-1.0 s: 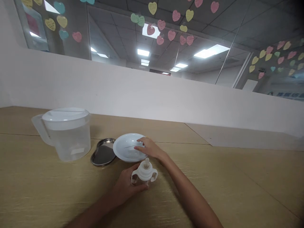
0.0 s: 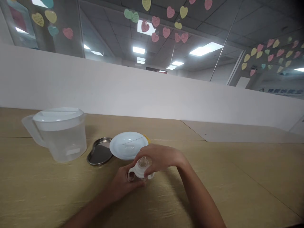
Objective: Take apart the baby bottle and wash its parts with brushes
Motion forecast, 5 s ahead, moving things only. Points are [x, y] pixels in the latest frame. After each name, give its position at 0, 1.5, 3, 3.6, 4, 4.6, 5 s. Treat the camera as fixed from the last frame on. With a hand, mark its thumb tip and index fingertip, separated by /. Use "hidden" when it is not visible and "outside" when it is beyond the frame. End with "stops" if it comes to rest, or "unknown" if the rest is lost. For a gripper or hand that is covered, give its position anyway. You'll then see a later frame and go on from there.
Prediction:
white screw collar ring: [142, 168] [151, 129] [147, 125] [145, 126] [135, 129] [136, 132] [134, 134]
clear nipple with weighted straw: [143, 161] [155, 124] [151, 123] [150, 125] [140, 129] [142, 131] [139, 133]
left hand: [145, 184]/[145, 169] [136, 172]/[130, 149] unknown
right hand: [145, 175]/[136, 167] [156, 124]/[157, 120] [153, 121]/[154, 120] [151, 122]/[151, 121] [142, 128]/[144, 127] [142, 133]/[144, 132] [143, 134]/[137, 138]

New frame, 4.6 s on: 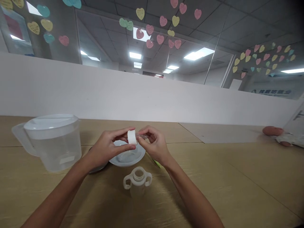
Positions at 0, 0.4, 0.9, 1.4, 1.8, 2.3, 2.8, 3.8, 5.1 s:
white screw collar ring: [132, 137] [129, 139] [129, 141] [125, 134] [127, 135] [128, 137] [127, 139] [122, 137] [133, 142]
clear nipple with weighted straw: [138, 136] [134, 139] [134, 140] [131, 134] [132, 135] [133, 137] [132, 139] [128, 137] [133, 143]
left hand: [135, 146]/[135, 129] [130, 144]/[135, 133] [130, 138]/[135, 144] [129, 140]/[130, 128] [131, 143]/[131, 129] [131, 145]/[132, 129] [130, 149]/[133, 130] [126, 146]/[129, 131] [133, 143]/[140, 135]
right hand: [138, 138]/[139, 137] [138, 139]/[132, 144] [135, 141]/[130, 143] [134, 138]/[133, 134] [131, 138]/[133, 136] [132, 138]/[133, 134] [132, 140]/[131, 141] [133, 138]/[131, 133] [134, 142]/[130, 137]

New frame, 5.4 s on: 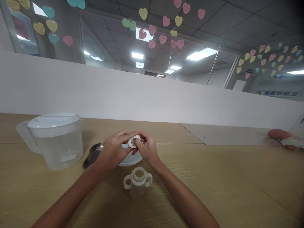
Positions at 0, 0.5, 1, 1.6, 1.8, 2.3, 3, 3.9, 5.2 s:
white screw collar ring: [134, 141] [129, 138] [127, 142] [123, 142] [122, 144] [127, 147] [127, 151] [133, 147] [133, 156]
clear nipple with weighted straw: [134, 142] [130, 140] [129, 141] [127, 141] [127, 144] [131, 145] hidden [124, 146] [124, 158]
left hand: [133, 143]/[140, 135] [129, 142]/[134, 131] [127, 145]/[135, 136] [123, 146]/[130, 134] [122, 147]/[133, 137] [126, 150]/[137, 142] [131, 156]/[136, 142] [122, 152]/[125, 144] unknown
right hand: [135, 142]/[131, 136] [133, 138]/[129, 132] [131, 142]/[128, 145] [128, 145]/[127, 142] [129, 146]/[129, 146] [132, 146]/[134, 144] [127, 151]/[127, 145] [133, 145]/[132, 142] [132, 161]/[134, 151]

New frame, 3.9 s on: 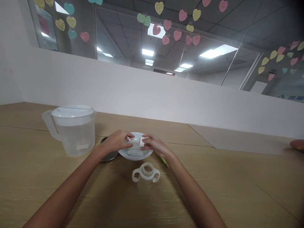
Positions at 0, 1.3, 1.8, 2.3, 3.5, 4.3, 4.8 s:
white screw collar ring: [143, 142] [141, 151] stops
clear nipple with weighted straw: [133, 141] [132, 151] stops
clear plastic pitcher with white lid: [76, 130] [76, 130] [75, 131] [81, 128] [106, 114] [138, 126] [131, 131]
right hand: [142, 140]/[141, 138] [139, 156]/[141, 147] [138, 156]/[141, 146] [143, 144]/[144, 139] [166, 152]/[167, 152] stops

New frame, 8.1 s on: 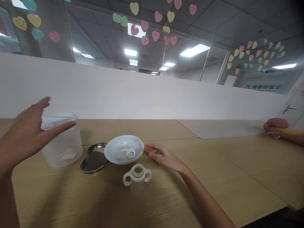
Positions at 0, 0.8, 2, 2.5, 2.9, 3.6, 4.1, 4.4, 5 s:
clear nipple with weighted straw: [122, 155] [122, 155] hidden [127, 151] [127, 149] [128, 129] [128, 129] [121, 126] [116, 127]
yellow sponge brush with green handle: [144, 143] [144, 143] [152, 147] [157, 137] [155, 135] [142, 126] [142, 125] [140, 124] [130, 130]
left hand: [72, 122]/[48, 99] [93, 130]/[89, 115] [127, 146]/[130, 148] [126, 152]/[130, 150] [124, 148]/[128, 149] [123, 134]/[123, 132] [130, 137]/[132, 136] [123, 129]/[124, 131] [117, 129]/[118, 135]
right hand: [149, 155]/[145, 146] [134, 190]/[136, 160] [152, 152]/[154, 152] [159, 144]/[158, 142] [158, 142]/[157, 140] [135, 127]/[136, 130] [130, 128]/[133, 126] [132, 126]/[132, 129] [129, 134]/[132, 138]

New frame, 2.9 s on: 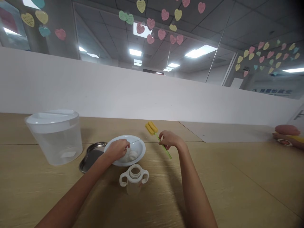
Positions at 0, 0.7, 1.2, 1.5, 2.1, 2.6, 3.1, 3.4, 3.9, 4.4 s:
clear nipple with weighted straw: [128, 150] [130, 129] [130, 129] [123, 125] [117, 126] [115, 123] [123, 127] [126, 129] [96, 125] [98, 147]
yellow sponge brush with green handle: [158, 137] [144, 127] [144, 126] [142, 124] [131, 131] [137, 131] [132, 143] [129, 147] [135, 141] [139, 138]
left hand: [125, 149]/[128, 149] [124, 134]/[124, 132] [131, 138]/[133, 136] [124, 128]/[125, 131] [118, 128]/[119, 135] [116, 125]/[118, 128] [123, 130]/[125, 130] [127, 132]/[128, 134] [102, 125]/[101, 128] [102, 147]/[98, 151]
right hand: [161, 144]/[159, 142] [137, 127]/[137, 131] [131, 128]/[135, 126] [134, 126]/[134, 129] [130, 135]/[133, 139] [136, 132]/[139, 139] [132, 144]/[138, 152] [128, 149]/[134, 153] [136, 142]/[142, 152] [139, 139]/[147, 149]

